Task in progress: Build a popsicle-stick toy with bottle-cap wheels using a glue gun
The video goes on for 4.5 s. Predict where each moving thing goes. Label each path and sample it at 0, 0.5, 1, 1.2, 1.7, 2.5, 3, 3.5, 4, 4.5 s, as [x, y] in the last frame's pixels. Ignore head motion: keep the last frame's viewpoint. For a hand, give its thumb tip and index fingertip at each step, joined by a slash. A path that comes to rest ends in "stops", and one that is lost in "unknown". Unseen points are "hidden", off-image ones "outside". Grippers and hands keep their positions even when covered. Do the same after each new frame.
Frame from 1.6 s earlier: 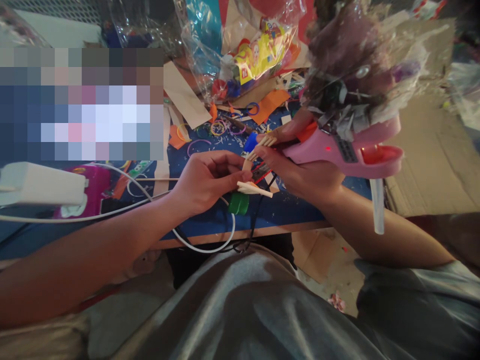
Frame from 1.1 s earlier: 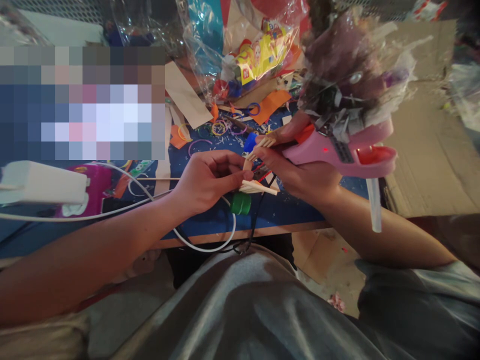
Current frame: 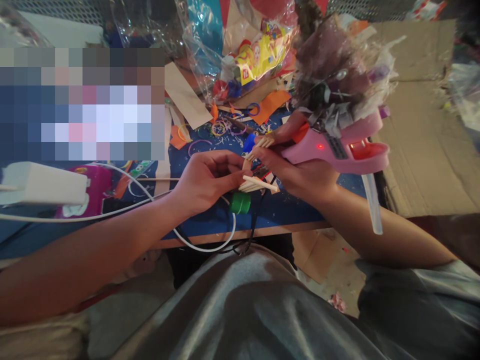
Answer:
pink hot glue gun: [336, 116] [335, 114] [342, 121] [350, 118] [359, 118] [353, 119] [334, 112] [357, 114] [374, 116] [367, 143]
popsicle-stick toy with green and blue cap wheels: [249, 172] [249, 172] [249, 172] [248, 171] [246, 171] [245, 171] [243, 172] [238, 174] [236, 167] [235, 165]
left hand: [262, 186]/[246, 174] [260, 190]/[248, 174] [265, 187]/[250, 171] [262, 185]/[249, 168] [246, 174]/[242, 174] [246, 174]/[240, 176] [256, 178]/[244, 170] [256, 183]/[244, 170] [253, 173]/[235, 164] [251, 176]/[225, 160]
right hand: [249, 149]/[254, 159] [250, 150]/[256, 151] [250, 150]/[258, 148] [253, 152]/[257, 149] [254, 158]/[266, 154] [252, 161]/[260, 155] [247, 163]/[275, 140] unknown

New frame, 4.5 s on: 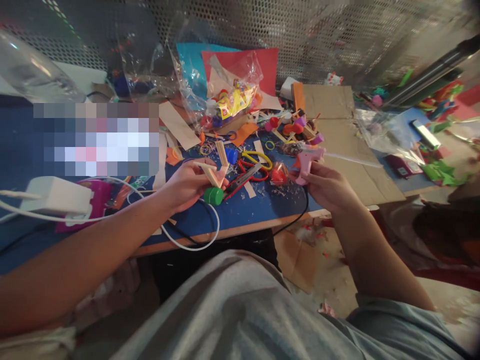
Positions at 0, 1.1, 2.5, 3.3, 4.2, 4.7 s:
popsicle-stick toy with green and blue cap wheels: [221, 174] [221, 155] [218, 154] [215, 152] [219, 158] [218, 157]
left hand: [233, 180]/[213, 172] [197, 134]/[212, 155] [219, 160]/[206, 161] [215, 161]/[203, 161] [218, 167]/[208, 163] [217, 166]/[204, 162]
right hand: [299, 172]/[297, 164] [237, 169]/[243, 158] [248, 156]/[242, 145] [249, 159]/[245, 154] [251, 162]/[251, 158] [250, 167]/[249, 162]

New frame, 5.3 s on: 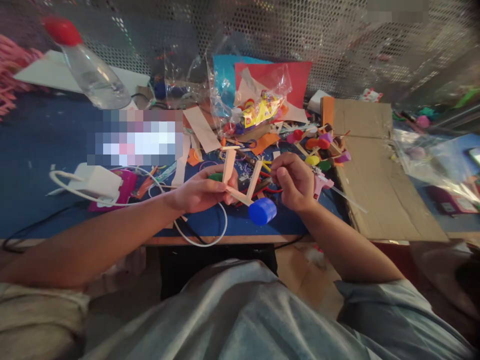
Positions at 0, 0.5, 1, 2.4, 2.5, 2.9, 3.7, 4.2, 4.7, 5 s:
popsicle-stick toy with green and blue cap wheels: [240, 190] [244, 208] [250, 217] [239, 164] [238, 161] [232, 157] [230, 154] [239, 166] [247, 172] [234, 155]
left hand: [237, 188]/[228, 187] [245, 194]/[235, 201] [254, 207]/[244, 206] [236, 168]/[228, 167] [234, 166]/[225, 163] [236, 157]/[220, 159] [225, 146]/[219, 155] [232, 155]/[231, 165] [238, 166]/[239, 170] [227, 151]/[226, 159]
right hand: [278, 170]/[271, 171] [258, 187]/[253, 173] [246, 201]/[246, 193] [285, 149]/[276, 149] [283, 150]/[281, 142] [274, 154]/[274, 145] [286, 148]/[270, 152] [242, 189]/[242, 170] [241, 186]/[241, 177] [264, 162]/[262, 160]

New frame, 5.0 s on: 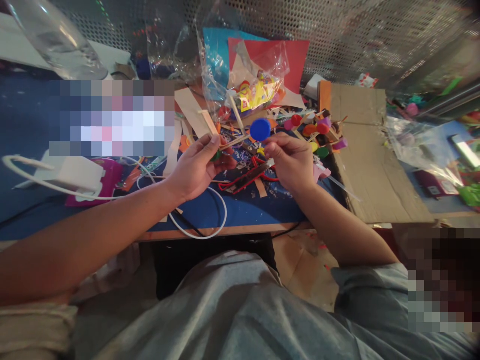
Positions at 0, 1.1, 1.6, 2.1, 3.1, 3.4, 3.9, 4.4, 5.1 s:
popsicle-stick toy with green and blue cap wheels: [233, 137] [228, 139] [233, 153] [229, 159] stops
small clear bag of red clay: [295, 176] [295, 176] [295, 176] [295, 176] [295, 176] [295, 176] [296, 176] [304, 165] [239, 163]
left hand: [225, 133]/[223, 145] [223, 134]/[214, 144] [229, 151]/[221, 152] [228, 160]/[222, 151] [202, 144]/[198, 111] [216, 158]/[212, 136] [215, 161]/[213, 141] [226, 175]/[225, 161] [237, 181]/[233, 162]
right hand: [266, 145]/[262, 146] [316, 102]/[307, 121] [325, 117]/[320, 118] unknown

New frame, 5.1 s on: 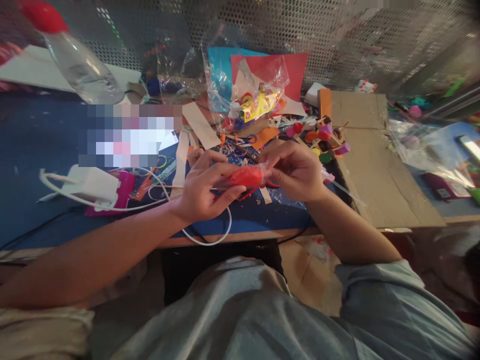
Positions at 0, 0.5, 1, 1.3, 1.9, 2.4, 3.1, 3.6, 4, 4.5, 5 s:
small clear bag of red clay: [246, 177] [245, 178] [262, 170] [263, 185] [252, 173] [258, 175] [257, 184] [242, 175] [252, 180] [256, 192] [253, 183]
left hand: [243, 190]/[239, 172] [246, 193]/[243, 165] [233, 183]/[229, 176] [243, 195]/[232, 196] [243, 197]/[241, 193] [243, 194]/[236, 201] [252, 206]/[249, 198] [243, 197]/[235, 199] [245, 209]/[241, 204] [250, 208]/[249, 207] [244, 203]/[243, 203]
right hand: [262, 179]/[264, 170] [260, 181]/[270, 173] [280, 169]/[288, 157] [277, 174]/[285, 161] [256, 196]/[253, 197] [254, 202]/[256, 196] [246, 214]/[245, 201] [261, 202]/[257, 198] [257, 204]/[256, 200] [251, 213]/[249, 206] [256, 206]/[255, 202]

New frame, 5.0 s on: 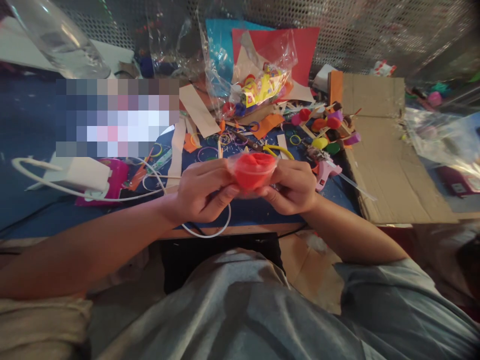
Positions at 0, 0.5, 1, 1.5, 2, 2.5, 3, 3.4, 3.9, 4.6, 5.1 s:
small clear bag of red clay: [252, 172] [250, 163] [254, 170] [257, 170] [257, 175] [250, 176] [246, 170] [248, 180] [253, 186] [265, 169] [276, 157]
left hand: [241, 195]/[241, 195] [239, 187]/[237, 190] [246, 190]/[241, 192] [249, 190]/[239, 194] [249, 195]/[246, 197] [242, 196]/[244, 199] [235, 189]/[233, 197] [243, 201]/[247, 201] [244, 205]/[239, 209] [246, 194]/[224, 201] [234, 192]/[212, 198]
right hand: [255, 198]/[255, 194] [251, 188]/[256, 189] [244, 190]/[250, 190] [242, 193]/[249, 190] [244, 192]/[249, 191] [245, 195]/[246, 195] [259, 193]/[256, 190] [241, 199]/[244, 198] [259, 214]/[249, 196] [275, 164]/[258, 162] [303, 137]/[272, 150]

